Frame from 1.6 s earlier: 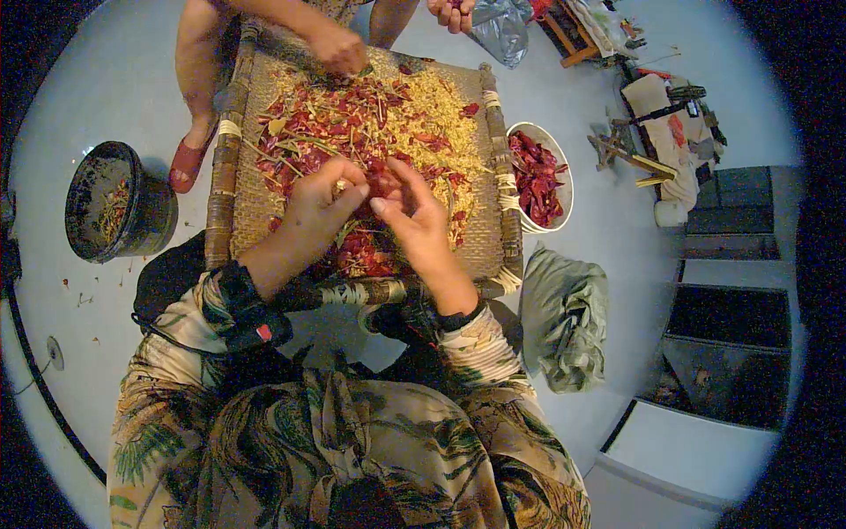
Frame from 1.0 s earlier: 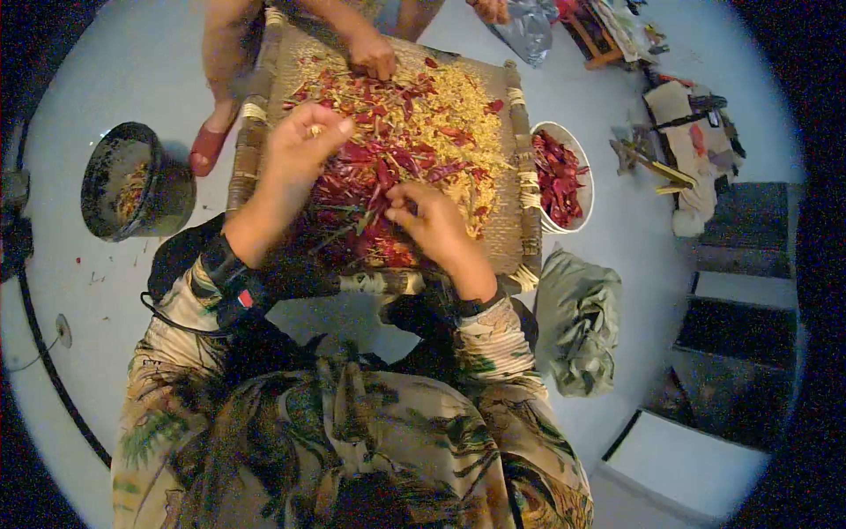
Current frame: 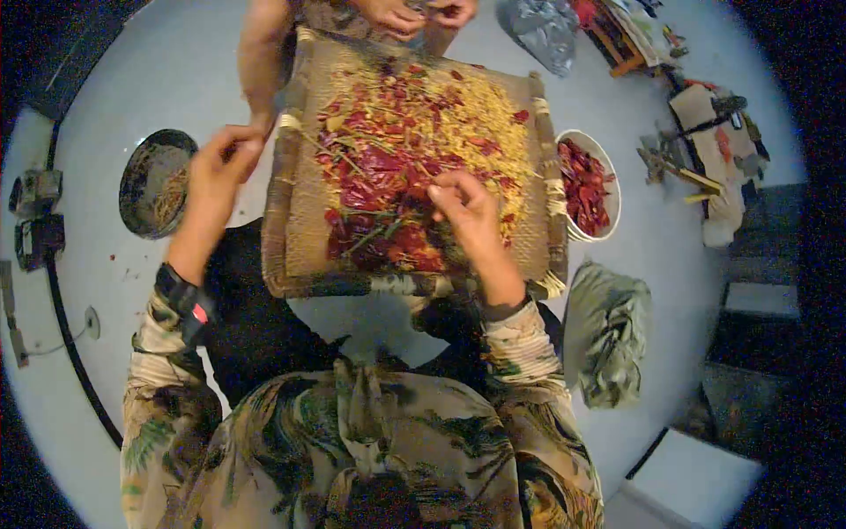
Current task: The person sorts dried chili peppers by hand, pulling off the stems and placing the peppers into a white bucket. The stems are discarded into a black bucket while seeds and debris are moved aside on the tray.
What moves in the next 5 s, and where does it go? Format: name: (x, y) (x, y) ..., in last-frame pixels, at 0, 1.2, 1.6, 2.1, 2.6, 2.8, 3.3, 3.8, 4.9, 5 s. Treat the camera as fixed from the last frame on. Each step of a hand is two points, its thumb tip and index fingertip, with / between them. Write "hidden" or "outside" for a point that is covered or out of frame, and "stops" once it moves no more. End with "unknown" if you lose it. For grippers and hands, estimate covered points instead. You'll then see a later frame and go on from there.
small dried red chili pepper: (431, 193) (434, 190) (428, 193) (425, 199) (430, 191) (430, 194) (426, 197) (426, 195) (590, 172) (592, 175)
left hand: (255, 145)/(258, 139) (423, 194)/(421, 178) (418, 194)/(419, 190) (414, 194)/(417, 190) (419, 190)/(415, 180) (420, 197)/(417, 187) (415, 203)/(411, 197) (414, 186)/(415, 189) (398, 154)/(398, 166) (397, 153)/(396, 165)
right hand: (431, 192)/(433, 188) (440, 188)/(437, 192) (439, 191)/(436, 198) (441, 195)/(443, 202) (438, 191)/(434, 201) (434, 194)/(434, 200) (428, 201)/(430, 206) (439, 191)/(435, 204) (601, 173)/(595, 170) (605, 180)/(599, 177)

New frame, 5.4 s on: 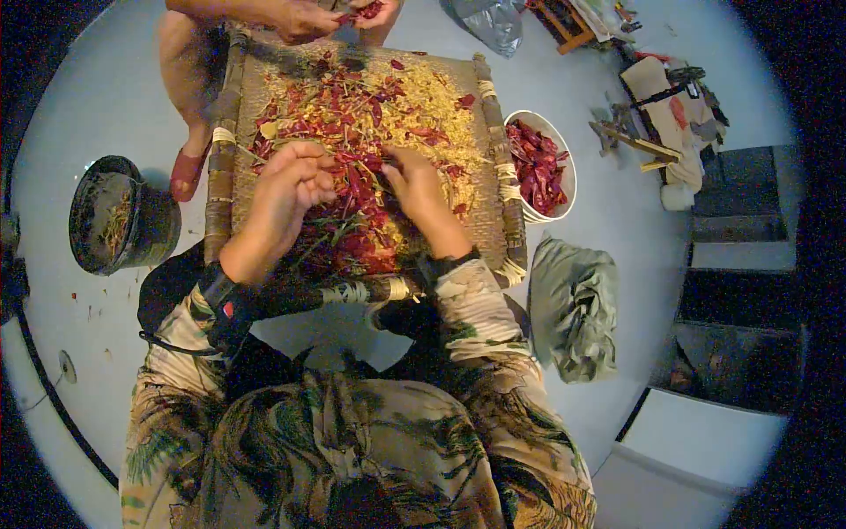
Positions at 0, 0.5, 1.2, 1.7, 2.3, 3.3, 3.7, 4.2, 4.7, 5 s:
dried red chili pepper: (389, 160) (388, 161) (380, 194) (373, 197) (375, 198) (417, 180) (461, 190) (423, 200) (404, 225) (399, 219)
dried red chili pepper: hidden hidden hidden hidden hidden hidden hidden (397, 183) (386, 202) (379, 191)
left hand: (313, 158)/(321, 153) (342, 172)/(341, 167) (362, 192)/(356, 189) (359, 188)/(359, 195) (367, 196)/(362, 202) (327, 158)/(335, 164) (333, 165)/(339, 169) (357, 190)/(352, 193) (385, 219)/(366, 200) (366, 198)/(361, 189)
right hand: (386, 169)/(391, 149) (388, 166)/(394, 157) (372, 203)/(373, 194) (373, 206)/(371, 204) (373, 209)/(369, 209) (414, 186)/(411, 177) (443, 197)/(453, 194) (409, 188)/(407, 195) (392, 188)/(386, 198) (391, 191)/(388, 195)

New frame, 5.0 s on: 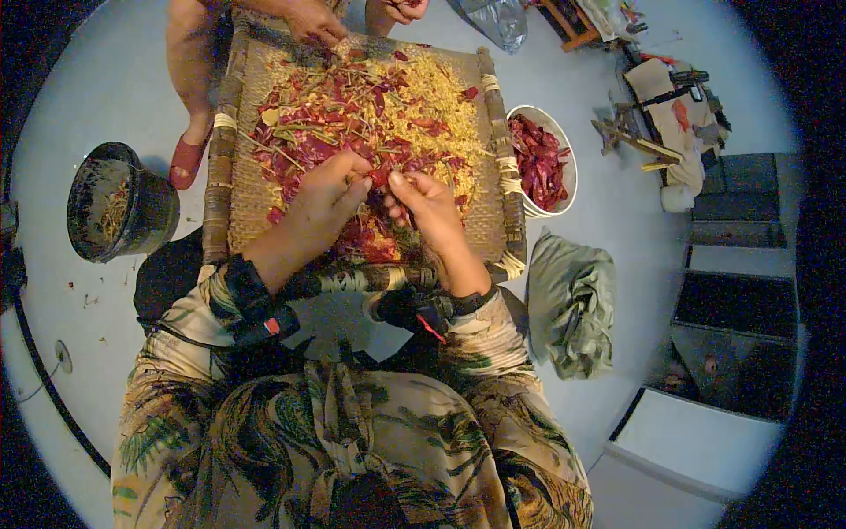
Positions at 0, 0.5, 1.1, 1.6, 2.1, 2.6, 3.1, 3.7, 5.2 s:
dried red chili pepper: (400, 208) hidden hidden (406, 214) (446, 195) (554, 168) hidden hidden hidden
dried red chili pepper: (381, 179) (401, 191) (387, 189) (393, 190) (439, 155) (557, 161) hidden hidden hidden
dried red chili pepper: hidden hidden hidden hidden hidden hidden hidden (441, 201) (382, 197)
bunch of chili stems: hidden hidden hidden hidden (341, 144) (356, 172) hidden hidden hidden
left hand: (368, 185)/(363, 176) (368, 184)/(368, 176) (366, 189)/(369, 180) (372, 188)/(375, 190) (336, 144)/(343, 146) (349, 169)/(362, 161) (347, 160)/(348, 163) (358, 177)/(359, 182) (368, 197)/(359, 194)
right hand: (393, 180)/(390, 184) (382, 190)/(382, 184) (389, 185)/(386, 185) (398, 188)/(395, 188) (448, 158)/(442, 159) (556, 170)/(554, 163) (553, 175)/(550, 172) (441, 216)/(443, 202) (379, 205)/(383, 185)

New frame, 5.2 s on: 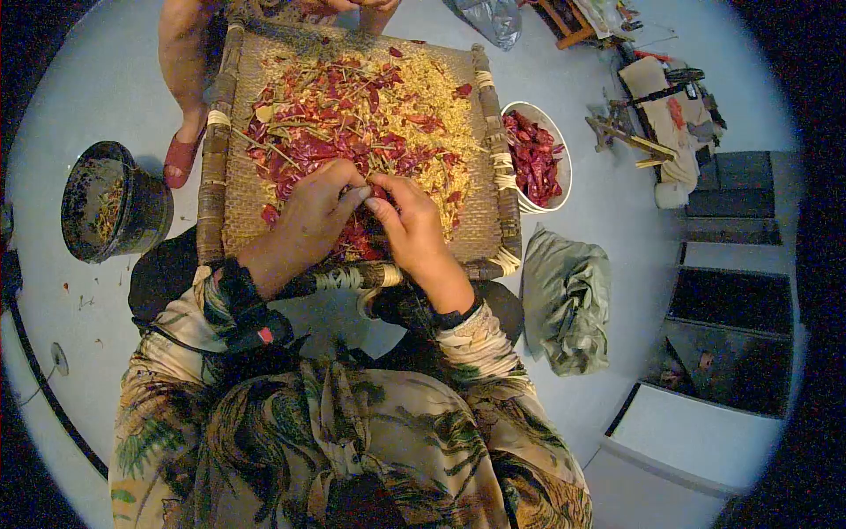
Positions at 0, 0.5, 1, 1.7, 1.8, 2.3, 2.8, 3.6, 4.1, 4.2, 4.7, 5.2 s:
dried red chili pepper: (377, 193) (381, 191) (392, 200) (393, 195) (390, 195) (383, 199) (386, 193) (388, 179) (382, 178) (382, 179) (386, 178) (390, 178)
left hand: (363, 193)/(354, 191) (371, 190)/(363, 186) (357, 173)/(352, 178) (373, 200)/(364, 191) (370, 202)/(362, 191) (367, 201)/(360, 196) (368, 190)/(365, 195) (148, 139)/(160, 134) (82, 196)/(84, 198) (82, 194)/(80, 196) (114, 141)/(122, 131) (69, 166)/(74, 163)
right hand: (374, 201)/(378, 181) (383, 200)/(384, 191) (393, 202)/(388, 192) (398, 201)/(391, 181) (396, 201)/(389, 181) (384, 205)/(381, 188) (390, 200)/(386, 182) (387, 186)/(388, 174) (378, 185)/(379, 176) (377, 185)/(379, 176) (381, 186)/(383, 174) (384, 187)/(385, 173)

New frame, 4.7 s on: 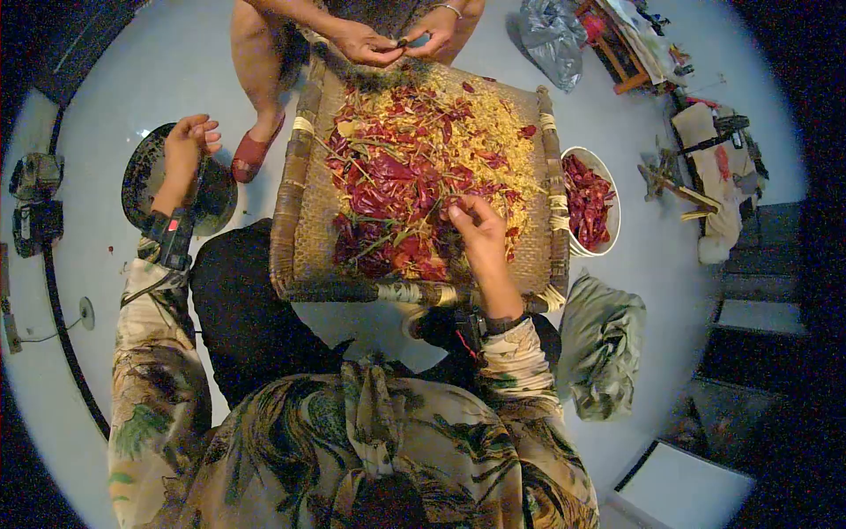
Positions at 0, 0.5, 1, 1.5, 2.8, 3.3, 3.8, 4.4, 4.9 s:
long dried red chili pepper: hidden hidden (394, 169) (417, 168) (450, 207) (473, 211) (483, 220) (476, 220) (487, 206)
left hand: (198, 124)/(206, 116) (146, 135)/(150, 135) (378, 173)/(392, 154) (398, 165)/(393, 164) (438, 210)/(438, 197) (444, 212)/(438, 209) (455, 217)/(454, 220) (445, 211)/(443, 213) (215, 138)/(223, 138)
right hand: (451, 212)/(453, 201) (454, 213)/(456, 201) (455, 209)/(456, 201) (460, 208)/(460, 197) (460, 210)/(461, 196) (454, 218)/(451, 202) (473, 223)/(467, 207) (472, 223)/(460, 199) (485, 204)/(476, 192)

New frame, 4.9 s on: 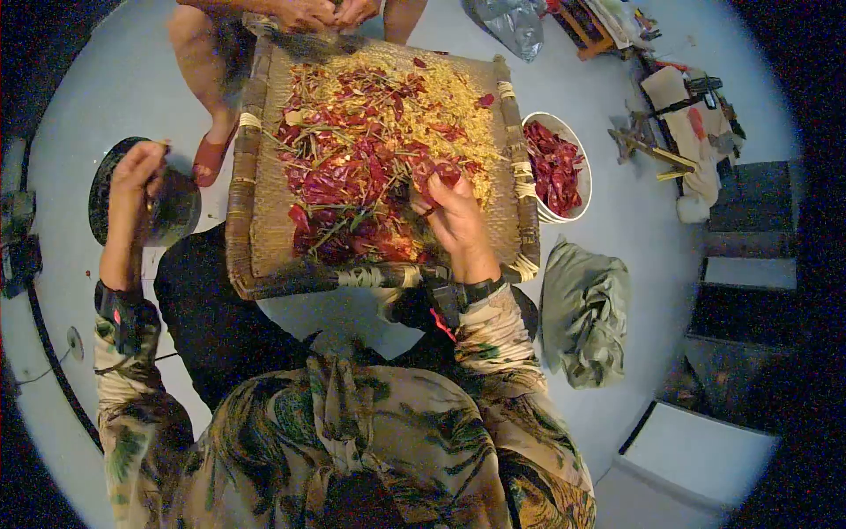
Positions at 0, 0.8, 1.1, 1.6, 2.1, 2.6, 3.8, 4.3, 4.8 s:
long dried red chili pepper: (436, 179) (422, 183) (424, 185) (422, 178) (427, 184) (412, 189) (423, 206) (447, 179) (569, 162)
dried red chili pepper: hidden hidden hidden (379, 165) (402, 181) (390, 188) (401, 205) (423, 177) (559, 161)
left hand: (159, 148)/(166, 146) (269, 170)/(265, 153) (301, 169)/(295, 151) (373, 177)/(369, 150) (387, 189)/(384, 172) (380, 182)/(376, 176) (352, 154)/(351, 159) (348, 142)/(356, 148) (339, 140)/(344, 143)
right hand: (433, 175)/(424, 165) (425, 170)/(420, 162) (424, 172)/(418, 165) (412, 176)/(416, 160) (401, 183)/(406, 166) (384, 194)/(393, 173) (394, 222)/(393, 196) (420, 185)/(425, 169) (591, 160)/(577, 151)

